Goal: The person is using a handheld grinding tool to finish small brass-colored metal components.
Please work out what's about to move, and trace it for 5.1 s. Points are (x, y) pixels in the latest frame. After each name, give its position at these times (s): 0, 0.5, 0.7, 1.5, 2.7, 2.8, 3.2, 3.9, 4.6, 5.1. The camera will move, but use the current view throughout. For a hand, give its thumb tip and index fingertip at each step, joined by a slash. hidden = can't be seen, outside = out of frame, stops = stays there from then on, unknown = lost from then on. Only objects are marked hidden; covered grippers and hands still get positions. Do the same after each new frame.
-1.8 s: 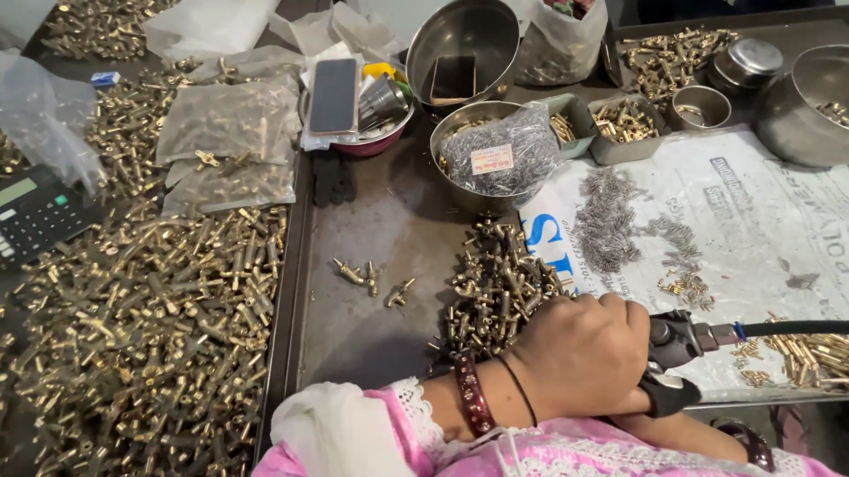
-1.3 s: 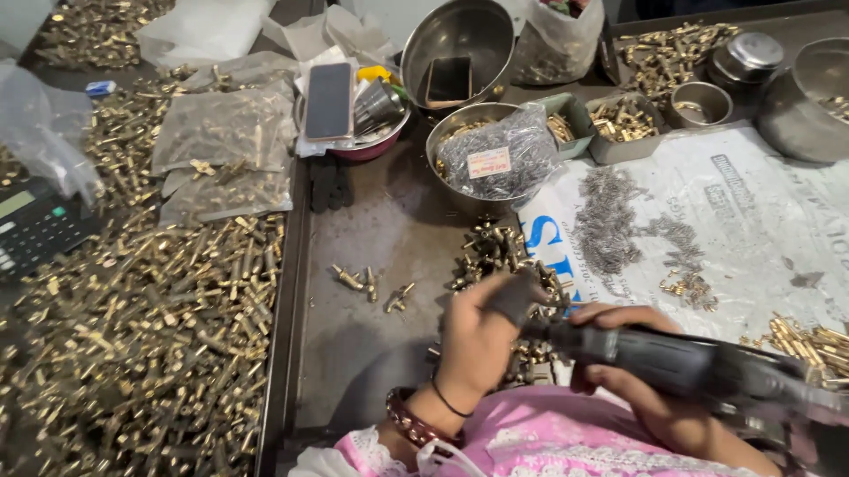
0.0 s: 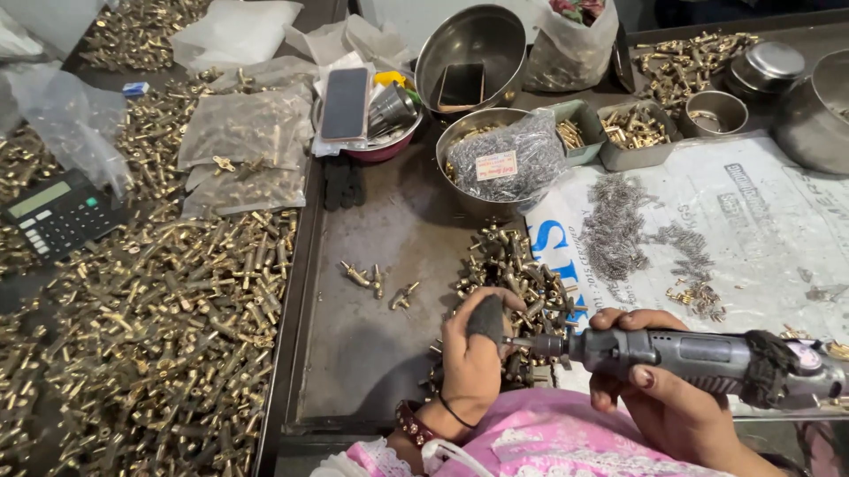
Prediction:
gray handheld grinder: (690, 360) (695, 371) (706, 382) (671, 381) (674, 470) (674, 474) (671, 475) (687, 470) (657, 414) (631, 371)
small brass fitting: (505, 341) (486, 342) (487, 330) (592, 354) (502, 356) (503, 358) (500, 363) (499, 368) hidden hidden
small brass fitting: (403, 295) (403, 295) (403, 295) (403, 295) (403, 295) (403, 295) (403, 295) (403, 295) (408, 283) (429, 313)
left hand: (492, 303)/(519, 309) (474, 283)/(503, 301) (476, 282)/(503, 296) (649, 400)/(642, 342) (497, 308)/(529, 330) (504, 314)/(529, 336) (508, 318)/(533, 343) (507, 330)/(528, 344) (407, 303)/(398, 276) (430, 289)/(440, 293)
right hand: (644, 375)/(630, 325) (647, 397)/(632, 333) (630, 402)/(627, 337) (604, 387)/(610, 338) outside/(638, 448) outside/(629, 454) outside/(628, 462) (640, 469)/(624, 441) (583, 428)/(585, 381) (559, 384)/(564, 341)

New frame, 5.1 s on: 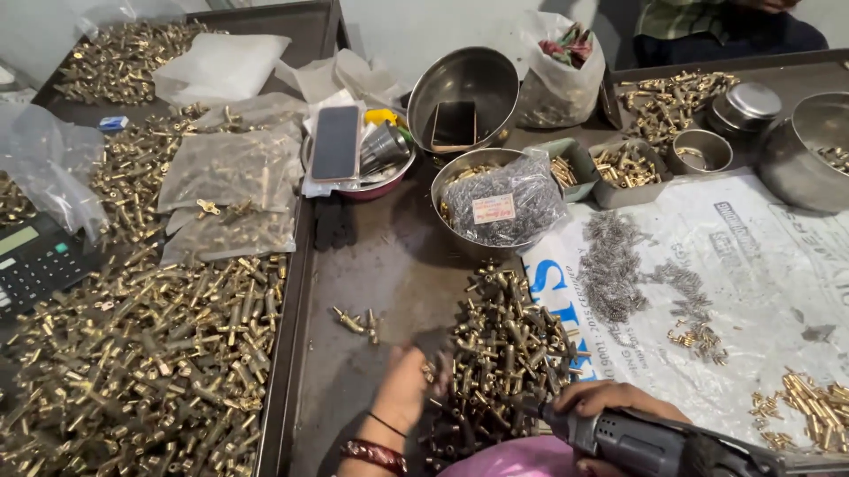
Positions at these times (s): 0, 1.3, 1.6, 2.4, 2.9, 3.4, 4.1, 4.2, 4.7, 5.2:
gray handheld grinder: (657, 448) (702, 464) (661, 470) (626, 425) (712, 469) outside (727, 463) (733, 474) outside outside
small brass fitting: (431, 371) hidden hidden hidden (395, 384) stops
small brass fitting: hidden hidden hidden (453, 305) (507, 389) (512, 414) (514, 423) (526, 409) (509, 427) (521, 424)
left hand: (430, 342)/(441, 345) (442, 359)/(458, 358) (432, 334)/(420, 316) (451, 299)/(456, 285) (492, 352)/(514, 368) (499, 362)/(536, 400) (495, 376)/(523, 379) (500, 394)/(526, 382) (489, 373)/(538, 385) (508, 370)/(545, 379)
right hand: (580, 461)/(582, 413) outside/(628, 423) outside/(595, 430) (610, 415)/(578, 400) outside/(633, 428) outside/(654, 456) (662, 476)/(645, 410) outside/(648, 418) outside/(675, 463) outside

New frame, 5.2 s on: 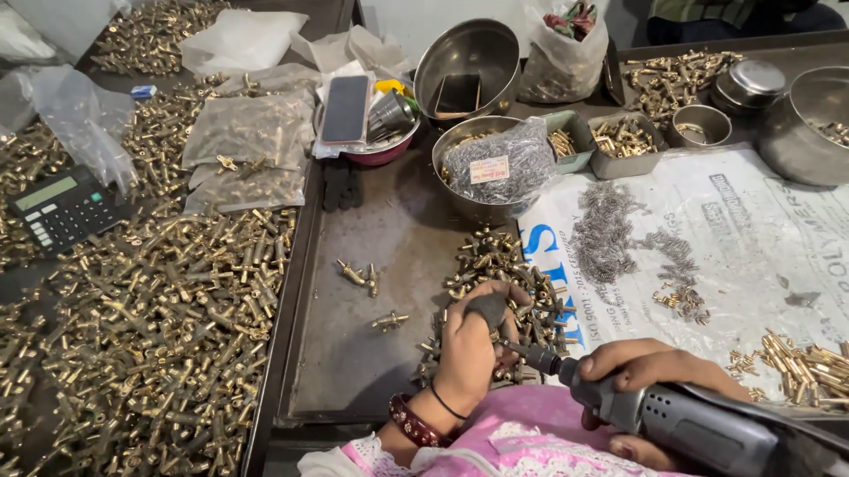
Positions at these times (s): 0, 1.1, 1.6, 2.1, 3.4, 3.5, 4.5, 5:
gray handheld grinder: (696, 428) outside outside (727, 455) outside outside (642, 351) (653, 385)
small brass fitting: (390, 321) (390, 321) (390, 321) (390, 321) (390, 321) (390, 321) (425, 327) (465, 325)
small brass fitting: (497, 339) (497, 366) (492, 372) (492, 360) (495, 392) (484, 381) hidden hidden
left hand: (488, 291)/(522, 301) (491, 323)/(521, 325) (485, 337)/(518, 333) (485, 308)/(527, 326) (510, 342)/(548, 371) (502, 332)/(538, 361) (430, 309)/(434, 305) (461, 279)/(492, 324)
right hand: (616, 434)/(625, 380) (599, 474)/(619, 426) outside/(615, 435) (636, 464)/(639, 408) outside outside (586, 372)/(582, 323) (583, 405)/(581, 351)

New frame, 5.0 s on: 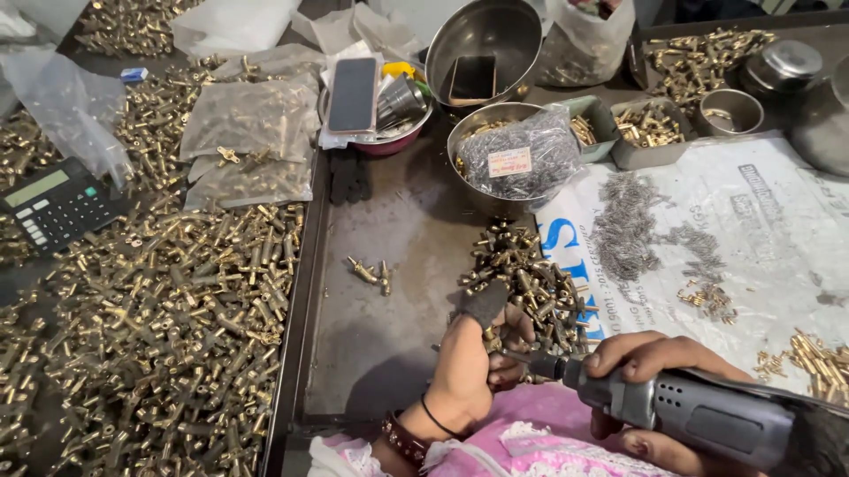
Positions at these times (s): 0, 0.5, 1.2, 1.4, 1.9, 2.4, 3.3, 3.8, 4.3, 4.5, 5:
gray handheld grinder: (710, 419) (736, 475) (681, 398) (680, 383) (693, 383) (746, 445) (727, 390) (703, 400) (738, 437) (732, 415) (728, 390)
small brass fitting: (494, 338) (409, 304) (346, 280) stops
small brass fitting: hidden hidden hidden hidden (493, 315) (533, 343) (538, 312) hidden hidden hidden hidden
small brass fitting: hidden hidden hidden hidden hidden hidden hidden hidden (482, 287) (465, 272) (529, 322)
left hand: (488, 287)/(522, 337) (455, 304)/(473, 310) (463, 277)/(465, 253) (446, 262)/(451, 256) (505, 290)/(511, 296) (534, 291)/(556, 337) (521, 283)/(545, 297) (385, 279)/(386, 251) (474, 303)/(482, 292) (468, 286)/(478, 279) (531, 284)/(549, 315)
right hand: (627, 433)/(628, 377) (646, 476)/(651, 421) (613, 407)/(617, 359) (618, 392)/(621, 343) (615, 393)/(626, 343) (656, 449)/(665, 395) (640, 401)/(645, 347) (625, 409)/(633, 358) (651, 437)/(662, 387) (647, 421)/(658, 370) (644, 400)/(651, 346)

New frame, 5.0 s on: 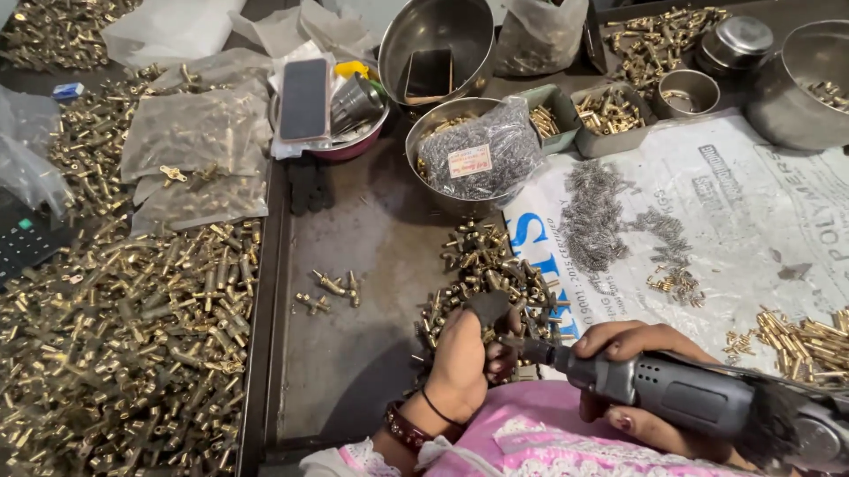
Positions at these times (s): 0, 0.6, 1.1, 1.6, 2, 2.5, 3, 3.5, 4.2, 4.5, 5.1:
gray handheld grinder: (687, 395) (712, 475) outside (685, 440) (633, 395) (636, 381) (723, 431) (751, 440) outside outside (722, 465)
small brass fitting: (494, 337) (500, 363) (498, 381) hidden hidden hidden hidden hidden hidden hidden hidden
small brass fitting: hidden hidden hidden hidden (438, 300) (438, 288) (503, 353) (499, 361) (493, 342) (500, 357) (487, 349)
left hand: (492, 297)/(513, 328) (491, 307)/(522, 342) (492, 338)/(521, 357) (284, 312)/(276, 305) (434, 309)/(428, 296) (443, 281)/(452, 280) (501, 307)/(526, 351) (493, 312)/(533, 343) (507, 313)/(519, 339) (514, 327)/(532, 360) (489, 300)/(530, 347)
right hand: (609, 410)/(611, 356) outside/(623, 430) outside (609, 443)/(617, 395) (568, 403)/(576, 356) (572, 396)/(574, 346) (635, 447)/(638, 391) (659, 455)/(664, 394) outside outside outside/(632, 429)

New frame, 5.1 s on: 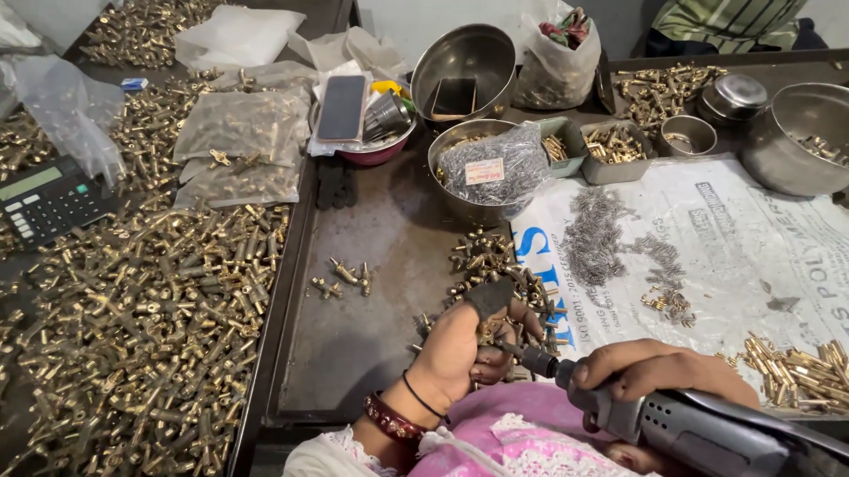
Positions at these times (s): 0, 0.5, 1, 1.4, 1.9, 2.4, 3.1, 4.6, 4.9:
gray handheld grinder: (696, 431) (625, 411) (573, 401) (575, 423) (642, 395) (618, 381) (662, 368) (604, 352) (618, 344)
small brass fitting: (492, 330) (492, 321) (503, 336) (491, 348) hidden hidden hidden hidden hidden
small brass fitting: hidden hidden hidden hidden hidden (459, 259) (478, 318) hidden hidden
left hand: (498, 286)/(531, 332) (508, 287)/(530, 314) (527, 308)/(542, 338) (520, 317)/(536, 346) (261, 258)/(253, 243) (443, 282)/(458, 261) (482, 287)/(502, 319) (423, 258)/(403, 240) (430, 254)/(431, 249)
right hand: (607, 442)/(619, 396) (641, 425)/(587, 396) outside/(569, 453) outside/(575, 476) (575, 397)/(579, 358) (573, 383)/(563, 353) (596, 390)/(598, 335) (550, 376)/(550, 334) (564, 362)/(568, 320)

